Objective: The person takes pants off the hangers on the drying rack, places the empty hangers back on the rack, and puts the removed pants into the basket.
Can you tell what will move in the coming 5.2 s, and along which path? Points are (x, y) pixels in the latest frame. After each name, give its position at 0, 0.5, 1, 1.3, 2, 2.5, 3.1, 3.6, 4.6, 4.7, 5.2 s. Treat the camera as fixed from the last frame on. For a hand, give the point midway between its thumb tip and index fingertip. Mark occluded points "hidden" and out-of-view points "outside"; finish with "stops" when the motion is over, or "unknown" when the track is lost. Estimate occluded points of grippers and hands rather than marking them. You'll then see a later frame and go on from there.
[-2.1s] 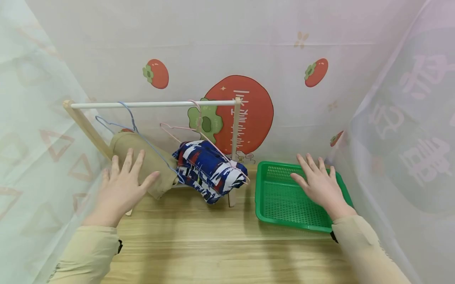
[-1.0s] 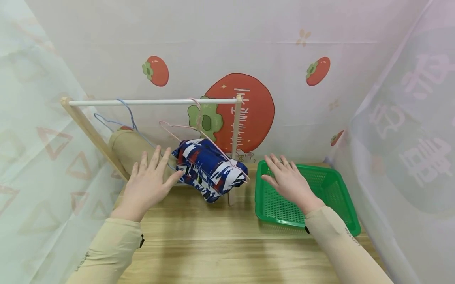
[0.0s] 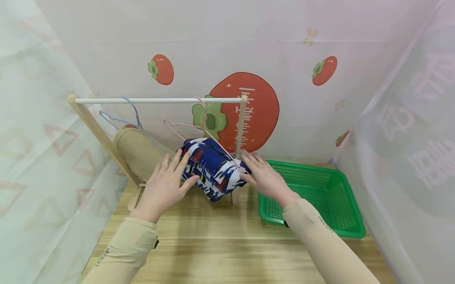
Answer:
blue, white and red patterned pants: (213, 168) (213, 168) (214, 171) (220, 175) (227, 176) (225, 173) (223, 172) (227, 177) (229, 186) stops
pink hanger: (205, 133) (205, 133) (206, 132) (209, 133) (219, 129) (217, 128) (216, 127) (216, 132) (211, 142) stops
left hand: (190, 164) (192, 169) (192, 171) (193, 171) (188, 166) (178, 143) (180, 132) (186, 141) (186, 160) (187, 159) (183, 166)
right hand: (238, 166) (230, 166) (233, 166) (239, 166) (255, 162) (256, 162) (256, 162) (260, 164) (258, 167) (259, 167) (262, 165)

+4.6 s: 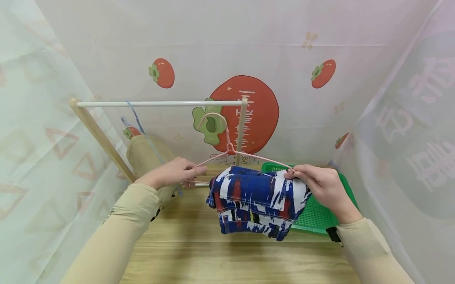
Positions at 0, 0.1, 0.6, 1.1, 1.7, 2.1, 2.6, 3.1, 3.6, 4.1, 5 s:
blue, white and red patterned pants: (259, 200) (258, 201) (258, 201) (259, 202) (259, 200) (257, 202) (258, 201) (258, 198) (256, 182) (253, 178) (256, 173)
pink hanger: (232, 154) (233, 153) (236, 154) (235, 154) (238, 154) (239, 153) (243, 153) (246, 149) (239, 140) (236, 138) (240, 139)
left hand: (201, 175) (202, 174) (199, 183) (199, 185) (199, 187) (198, 184) (201, 184) (207, 184) (204, 182) (206, 181) (210, 184)
right hand: (289, 175) (289, 175) (291, 172) (289, 171) (291, 170) (290, 170) (291, 167) (289, 157) (290, 155) (269, 170) (242, 192)

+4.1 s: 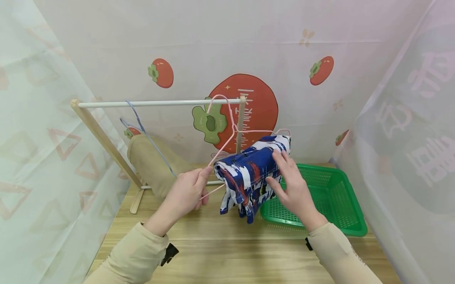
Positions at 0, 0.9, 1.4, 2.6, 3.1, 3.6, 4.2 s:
blue, white and red patterned pants: (253, 175) (256, 170) (259, 168) (263, 163) (266, 162) (270, 160) (268, 163)
left hand: (207, 179) (211, 182) (215, 184) (216, 186) (220, 187) (227, 190) (221, 191)
right hand: (269, 167) (243, 190) (240, 189) (251, 194) (252, 190) (256, 185) (260, 183)

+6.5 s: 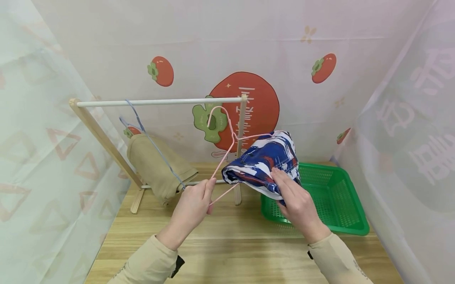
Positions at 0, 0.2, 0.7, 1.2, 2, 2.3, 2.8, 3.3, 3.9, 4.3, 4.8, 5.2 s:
blue, white and red patterned pants: (267, 165) (263, 165) (262, 169) (273, 175) (277, 181) (284, 190) (294, 190) (298, 192) (302, 191) (301, 191) (302, 191) (304, 186)
pink hanger: (235, 143) (232, 143) (226, 147) (224, 148) (225, 149) (220, 153) (205, 153) (185, 153) (197, 144) (199, 136) (201, 122) (202, 130)
left hand: (209, 190) (206, 190) (198, 191) (197, 192) (193, 193) (189, 194) (169, 194) (148, 196) (165, 175) (167, 164) (167, 154) (168, 161)
right hand: (270, 183) (274, 183) (289, 178) (307, 178) (313, 184) (319, 181) (329, 180) (331, 183) (335, 183) (335, 183) (334, 183) (335, 179)

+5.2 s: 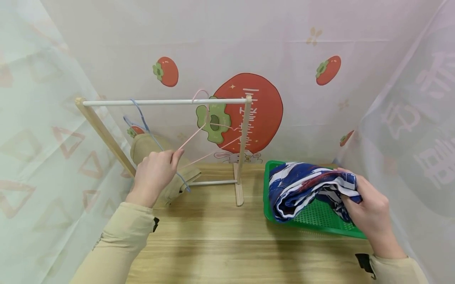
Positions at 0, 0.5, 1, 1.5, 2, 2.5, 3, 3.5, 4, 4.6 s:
pink hanger: (206, 130) (204, 138) (199, 137) stops
left hand: (172, 160) (170, 169) (165, 170) (178, 172) (221, 208) (244, 217) (260, 217) (264, 217) stops
right hand: (339, 181) (338, 179) (335, 175) (334, 176) (327, 176) (326, 176) (322, 176) (319, 175) stops

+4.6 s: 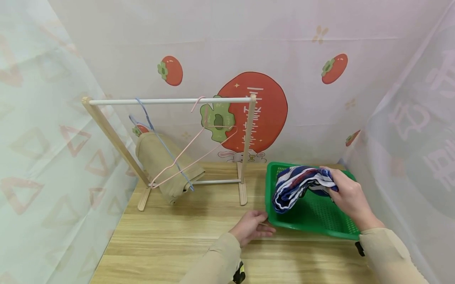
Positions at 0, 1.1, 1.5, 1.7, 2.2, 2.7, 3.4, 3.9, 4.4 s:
blue, white and red patterned pants: (303, 185) (291, 189) (292, 193) (294, 196) (300, 202) (303, 204) (303, 204) (307, 206) (307, 206)
left hand: (267, 217) (264, 221) (263, 220) (263, 220) (263, 221) (262, 220) (263, 220) (260, 220) (235, 213)
right hand: (320, 178) (307, 182) (303, 196) (304, 201) (313, 215) (317, 221) (326, 221) (334, 208) (314, 192)

